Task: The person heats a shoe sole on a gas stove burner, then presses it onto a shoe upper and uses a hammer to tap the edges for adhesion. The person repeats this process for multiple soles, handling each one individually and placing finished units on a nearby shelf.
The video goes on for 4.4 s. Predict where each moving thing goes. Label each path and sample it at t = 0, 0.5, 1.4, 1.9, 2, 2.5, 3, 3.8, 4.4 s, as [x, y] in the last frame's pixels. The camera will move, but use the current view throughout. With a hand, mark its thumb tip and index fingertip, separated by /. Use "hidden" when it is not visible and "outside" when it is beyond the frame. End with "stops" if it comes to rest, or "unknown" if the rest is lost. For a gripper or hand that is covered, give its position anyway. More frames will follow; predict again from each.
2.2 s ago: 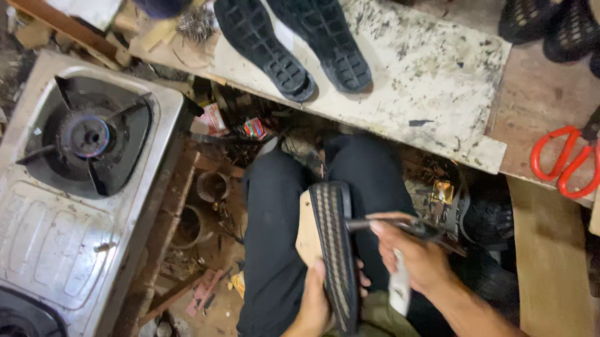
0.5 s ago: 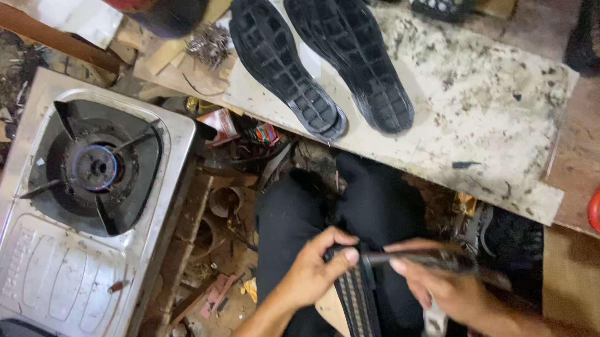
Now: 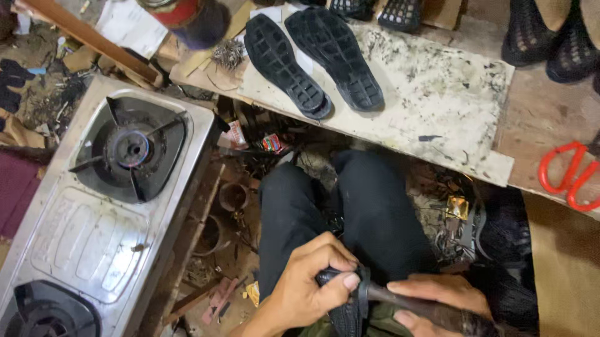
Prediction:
hammer with white-wrapped handle: [450, 316] outside [440, 321] [440, 301] [436, 296] [427, 279] [412, 273] [419, 282] outside
black woven shoe on wooden last: [345, 300] outside [345, 262] [343, 257] [345, 262] [346, 264] [347, 268] [354, 262] [333, 210]
left hand: [354, 278]/[347, 267] outside/[366, 336] [329, 272]/[358, 268] [336, 270]/[347, 258] [337, 278]/[346, 263] [335, 277]/[358, 274] [340, 284]/[362, 281] [317, 288]/[309, 239] [288, 224]/[287, 208]
right hand: [404, 308]/[400, 276] outside/[414, 336] [399, 314]/[388, 271] [402, 300]/[392, 295] [404, 297]/[391, 290] [396, 277]/[385, 274] [377, 261]/[370, 259] [403, 308]/[409, 266] outside/[478, 320]

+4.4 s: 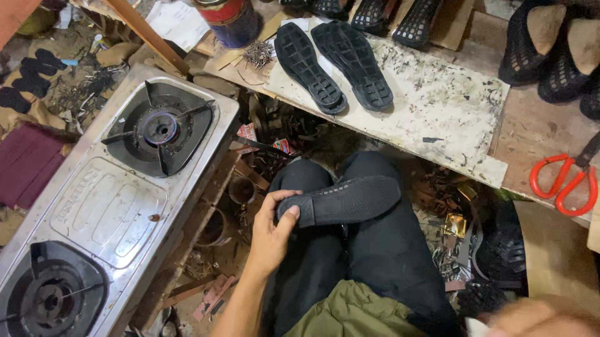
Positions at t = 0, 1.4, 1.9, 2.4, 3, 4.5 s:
hammer with white-wrapped handle: [478, 328] [469, 238] outside [418, 236] [391, 232] [375, 236]
black woven shoe on wooden last: [339, 202] [355, 204] [361, 204] [357, 200] [343, 190] [346, 198]
left hand: [297, 211]/[297, 197] [329, 222]/[330, 187] [328, 229]/[329, 186] [329, 228]/[328, 180] [316, 220]/[297, 170] [322, 232]/[301, 194]
right hand: [474, 323]/[469, 291] [429, 266]/[430, 251] [490, 260]/[502, 235] [411, 268]/[420, 258] [385, 254]/[394, 234] [363, 249]/[365, 244]

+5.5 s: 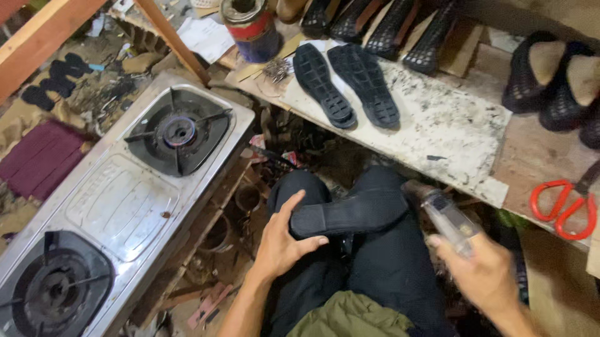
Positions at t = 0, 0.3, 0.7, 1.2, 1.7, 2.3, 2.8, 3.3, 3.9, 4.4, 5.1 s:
hammer with white-wrapped handle: [445, 215] [524, 179] [524, 185] stops
black woven shoe on wooden last: [349, 213] [348, 228] [390, 246] [378, 270] [357, 284] [497, 87] [499, 59] [502, 61] [501, 60] stops
left hand: [321, 245]/[302, 204] [321, 233]/[311, 216] [343, 262]/[351, 254] [349, 265]/[349, 224] [334, 270]/[342, 246] [295, 212]/[296, 204] [293, 209]/[300, 198] stops
right hand: [439, 248]/[453, 229] [526, 208]/[547, 194] [416, 275]/[435, 223] [397, 295]/[397, 266] [384, 318]/[374, 291] [486, 99]/[504, 71] [495, 48]/[510, 35] [503, 53]/[531, 40] [507, 55]/[532, 35] [501, 48]/[536, 19] [509, 44]/[540, 19]

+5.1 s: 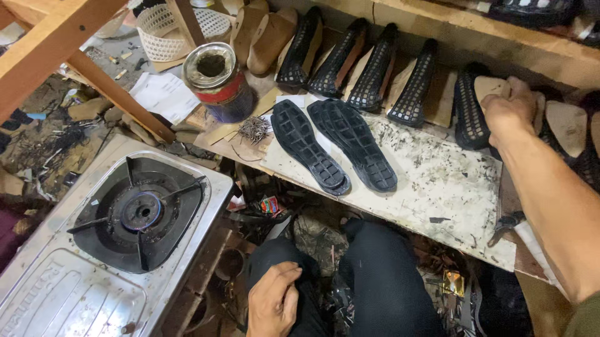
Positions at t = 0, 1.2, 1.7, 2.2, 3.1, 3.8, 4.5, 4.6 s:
black woven shoe on last with reddish underside strip: [413, 84] [397, 241] [323, 335] [207, 189] [125, 172] outside outside outside
black rubber sole: [352, 143] [352, 143] [352, 143] [352, 143] [352, 143] [336, 123] [414, 276] [420, 305]
left hand: [291, 284]/[296, 273] [325, 294]/[309, 254] [279, 329]/[292, 286] [262, 302]/[262, 289] [258, 295]/[264, 281] outside/[292, 302] [303, 336]/[309, 311] [304, 334]/[308, 310]
right hand: [483, 93]/[508, 69] [464, 248]/[416, 227] [358, 304]/[340, 307] [237, 186]/[234, 169] [153, 158]/[151, 150] [337, 166]/[340, 147] [433, 281]/[421, 259] [427, 306]/[418, 286]

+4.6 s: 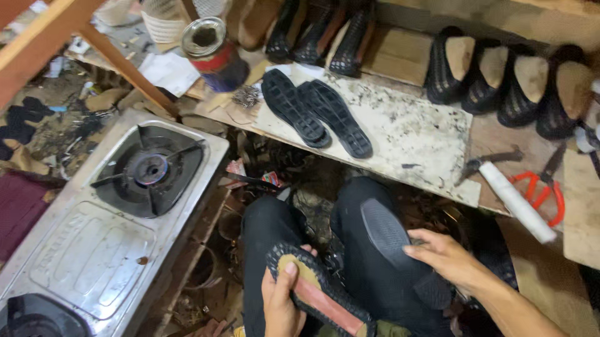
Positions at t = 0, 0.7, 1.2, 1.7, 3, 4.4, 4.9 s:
black woven shoe on last with reddish underside strip: [321, 295] [338, 289] [337, 288] [335, 305] [331, 330] [346, 280] [351, 277]
black rubber sole: [403, 251] [350, 297] [354, 300] [350, 316] outside [355, 299] [354, 286]
left hand: [292, 266]/[298, 250] [292, 259]/[313, 236] [300, 271]/[319, 242] [313, 291]/[314, 263] outside/[302, 328] [337, 306]/[327, 285] [349, 265]/[337, 254]
right hand: [409, 250]/[402, 235] [369, 301]/[361, 293] [371, 303]/[363, 295] [371, 325]/[365, 314] outside [367, 275]/[366, 256] [364, 278]/[369, 259]

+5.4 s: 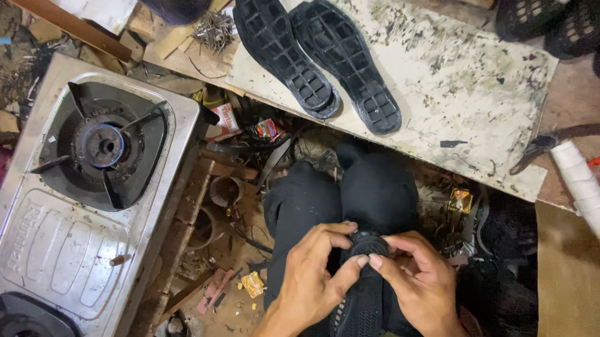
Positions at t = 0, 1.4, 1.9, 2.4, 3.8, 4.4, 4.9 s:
black woven shoe on last with reddish underside strip: [358, 281] [363, 327] [345, 329] [328, 328] [327, 331] outside [356, 334]
black rubber sole: [366, 288] [364, 325] [345, 331] outside outside outside outside
left hand: [364, 259]/[346, 239] outside/[367, 314] outside/[349, 324] outside/[331, 331] outside outside/[344, 313] outside/[348, 322]
right hand: [378, 258]/[382, 243] [372, 327]/[386, 312] [358, 332]/[372, 318] outside/[353, 330] [351, 336]/[367, 333] outside/[363, 335] outside/[368, 331]

